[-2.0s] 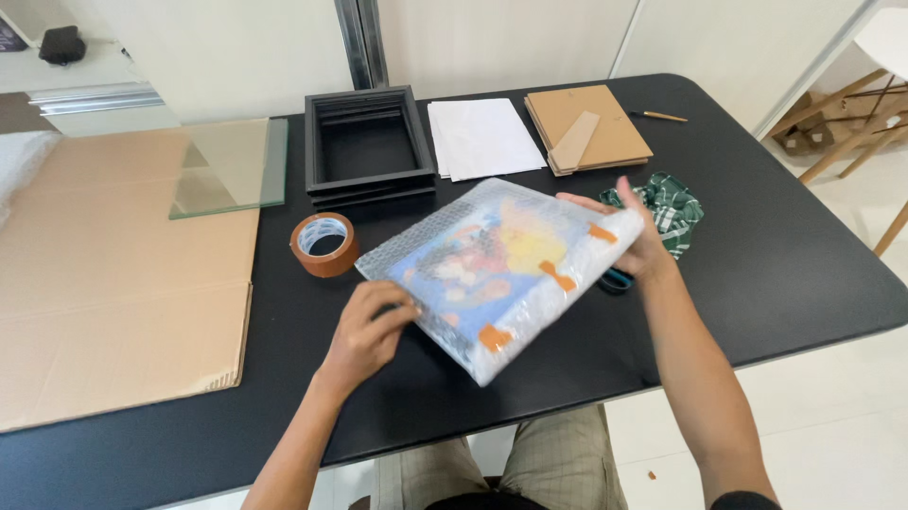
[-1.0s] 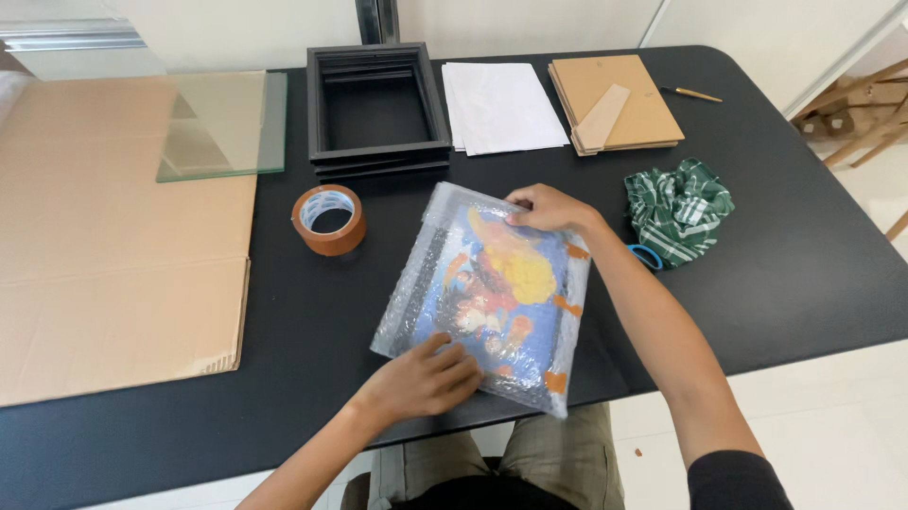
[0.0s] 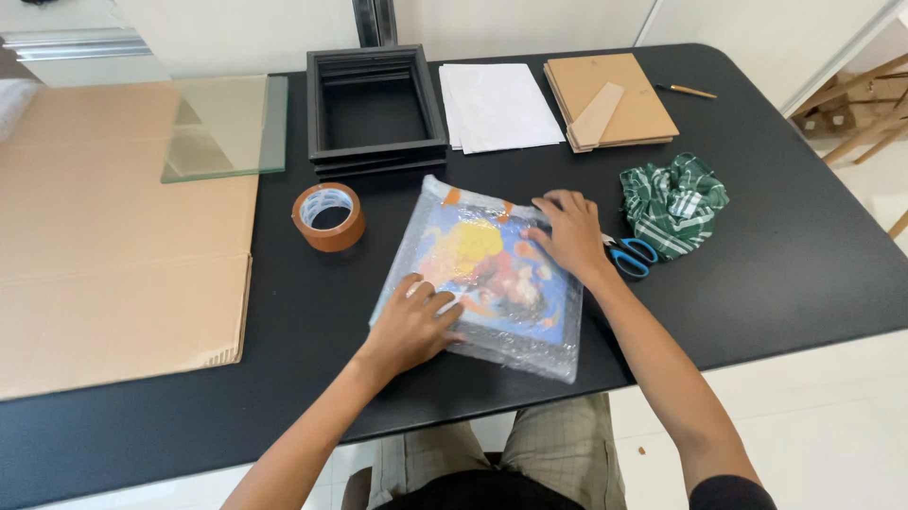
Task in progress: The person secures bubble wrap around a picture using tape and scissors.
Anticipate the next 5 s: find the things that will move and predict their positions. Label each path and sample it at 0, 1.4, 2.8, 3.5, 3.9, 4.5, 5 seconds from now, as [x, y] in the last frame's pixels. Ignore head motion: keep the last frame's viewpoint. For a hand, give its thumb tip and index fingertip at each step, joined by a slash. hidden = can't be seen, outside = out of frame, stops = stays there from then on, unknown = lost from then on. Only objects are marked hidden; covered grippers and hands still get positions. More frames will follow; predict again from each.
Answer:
bubble-wrapped colorful picture: [482, 276] [483, 257] [482, 258] [488, 264] stops
roll of brown tape: [328, 217] [328, 217] [328, 217] [327, 222] [375, 184] [439, 252] [442, 247]
left hand: [458, 337]/[459, 308] [468, 324]/[459, 320] [475, 320]/[462, 302] [314, 253]/[323, 230] [393, 221]/[374, 206] [445, 251]/[428, 217] [464, 279]/[440, 226]
right hand: [529, 235]/[534, 204] [495, 336]/[498, 323] [486, 321]/[490, 309] [382, 249]/[354, 226] [408, 238]/[403, 184] [462, 258]/[451, 220] [468, 246]/[466, 239]

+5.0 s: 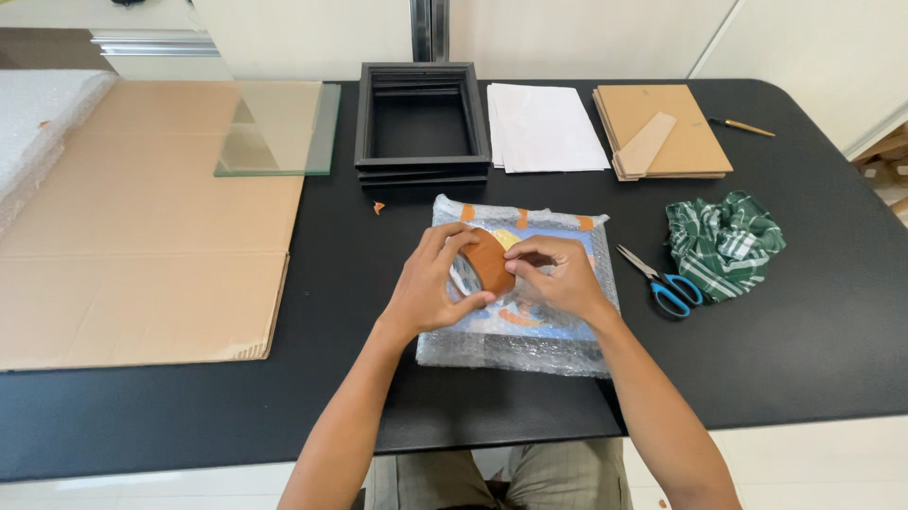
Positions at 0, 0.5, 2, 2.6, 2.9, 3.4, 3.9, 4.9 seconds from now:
roll of brown tape: [480, 264] [484, 263] [575, 257] [591, 270] [592, 272] [594, 272] [595, 274] [588, 276]
blue-handled scissors: [663, 283] [663, 283] [660, 274] [686, 275] [675, 283] [649, 270] [650, 268] [664, 287]
short strip of brown tape: hidden hidden hidden hidden hidden hidden [615, 246] [596, 236]
left hand: [499, 299]/[479, 243] [485, 280]/[483, 231] [593, 227]/[584, 229] [594, 287]/[603, 243] [593, 294]/[602, 250] [594, 295]/[605, 251] [593, 298]/[609, 248] [595, 300]/[604, 234]
right hand: [505, 265]/[504, 258] [505, 252]/[506, 258] [663, 267]/[662, 259] [705, 300]/[710, 284] [683, 312]/[681, 280] [660, 299]/[662, 266] [669, 287]/[666, 274] [601, 240]/[604, 235]

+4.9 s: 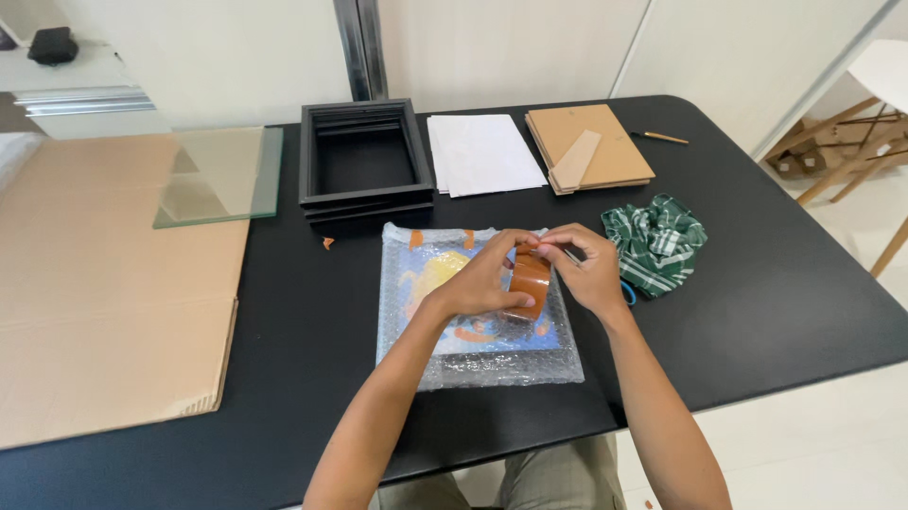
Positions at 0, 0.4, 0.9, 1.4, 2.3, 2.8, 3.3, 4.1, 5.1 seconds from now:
bubble-wrapped colorful picture: [475, 305] [475, 305] [475, 305] [475, 305] [465, 300] [467, 288] [459, 277] [467, 270] [458, 262]
roll of brown tape: [526, 285] [512, 284] [388, 285] [330, 290] stops
short strip of brown tape: [529, 246] [546, 226] [394, 247] [473, 285] hidden hidden [503, 337] hidden [470, 313]
left hand: [535, 307]/[536, 244] [526, 311]/[488, 219] [407, 311]/[382, 252] [344, 305]/[318, 294] [478, 383]/[473, 371] [482, 379]/[473, 349] [475, 340]/[466, 339] [475, 319]/[471, 317] [469, 317]/[462, 312]
right hand: [534, 250]/[535, 245] [548, 245]/[560, 234] [405, 292]/[410, 245] [482, 272]/[480, 275] [496, 393]/[499, 373] [498, 353]/[498, 348] [506, 333]/[507, 324] [487, 335]/[492, 325] [472, 303]/[479, 314]

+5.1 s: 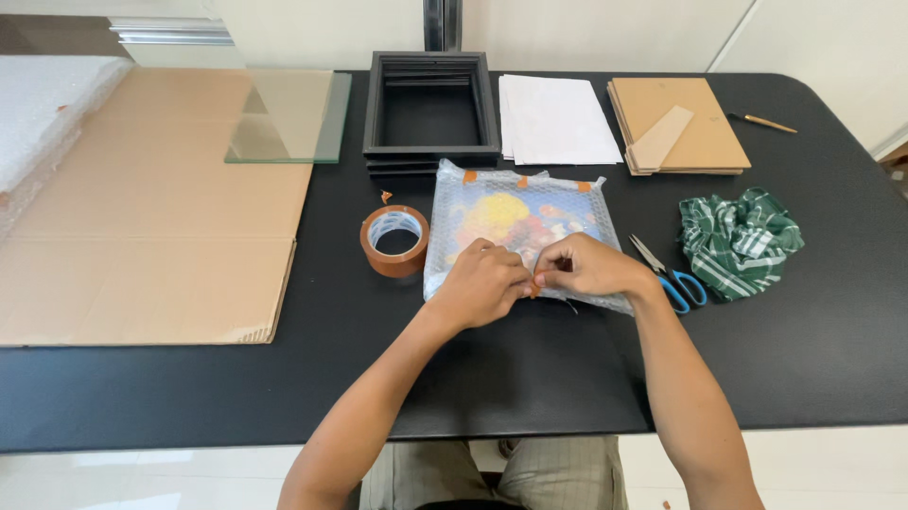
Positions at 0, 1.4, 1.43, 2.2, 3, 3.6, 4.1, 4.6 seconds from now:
roll of brown tape: [396, 241] [396, 241] [396, 241] [396, 241] [396, 241] [401, 230] [499, 230] [506, 239]
left hand: [528, 293]/[521, 287] [526, 315]/[519, 292] [525, 315]/[518, 293] [529, 316]/[522, 292] [502, 285]/[495, 280] [423, 251]/[414, 241] [458, 224]/[492, 207] [507, 263]/[500, 219]
right hand: [535, 279]/[542, 291] [527, 295]/[535, 287] [527, 295]/[535, 287] [534, 276]/[538, 277] [539, 278]/[537, 271] [538, 280]/[533, 270] [514, 267]/[548, 202] [519, 260]/[535, 224]

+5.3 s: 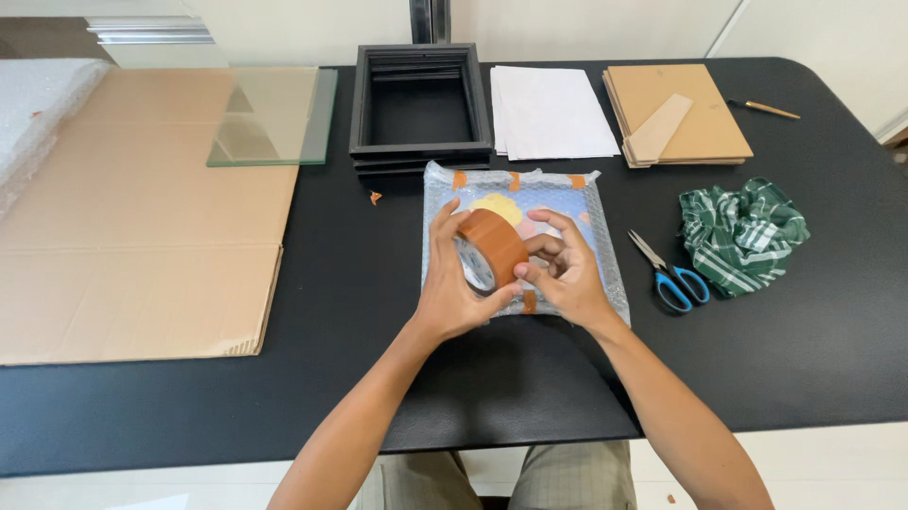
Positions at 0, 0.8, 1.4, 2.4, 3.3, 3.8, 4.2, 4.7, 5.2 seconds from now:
roll of brown tape: [490, 251] [490, 258] [488, 256] [507, 273] [506, 270] [506, 266] [510, 266] [571, 254] [600, 264]
left hand: [525, 292]/[474, 212] [515, 294]/[486, 224] [517, 292]/[483, 224] [520, 299]/[498, 230] [519, 278]/[499, 216] [507, 246]/[506, 247] [509, 235]/[503, 241] [565, 216]/[560, 218] [596, 225]/[595, 230]
right hand: [518, 267]/[535, 211] [526, 259]/[520, 256] [529, 256]/[524, 255] [533, 263]/[539, 229] [530, 248]/[528, 253] [527, 241]/[526, 249] [536, 231]/[531, 242] [591, 211]/[588, 217] [677, 289]/[679, 281]

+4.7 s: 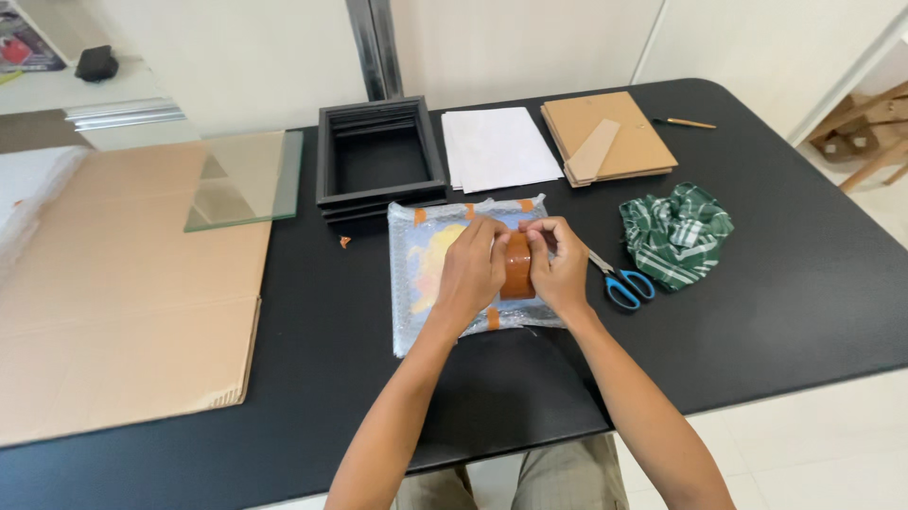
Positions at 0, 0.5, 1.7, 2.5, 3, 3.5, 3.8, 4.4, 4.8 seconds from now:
roll of brown tape: [514, 265] [542, 272] [541, 279] [541, 279] [544, 280] [540, 279] [538, 276] [437, 266] [343, 272]
blue-handled scissors: [616, 278] [614, 276] [605, 269] [594, 268] stops
short strip of brown tape: hidden hidden hidden hidden [534, 236] [543, 245] [568, 231] [435, 227] [299, 266]
left hand: [507, 234]/[504, 236] [539, 239]/[538, 243] [539, 287]/[538, 255] [540, 294]/[536, 256] [544, 288]/[526, 235] [543, 289]/[539, 238] [541, 286]/[512, 214] [448, 374]/[432, 329] [409, 362]/[402, 345]
right hand: [529, 227]/[529, 232] [626, 287]/[629, 281] [623, 293]/[612, 262] [613, 277]/[603, 270] [604, 283]/[609, 268] [547, 252]/[551, 231] [564, 251]/[578, 239] [435, 277]/[441, 220] [341, 301]/[312, 268]

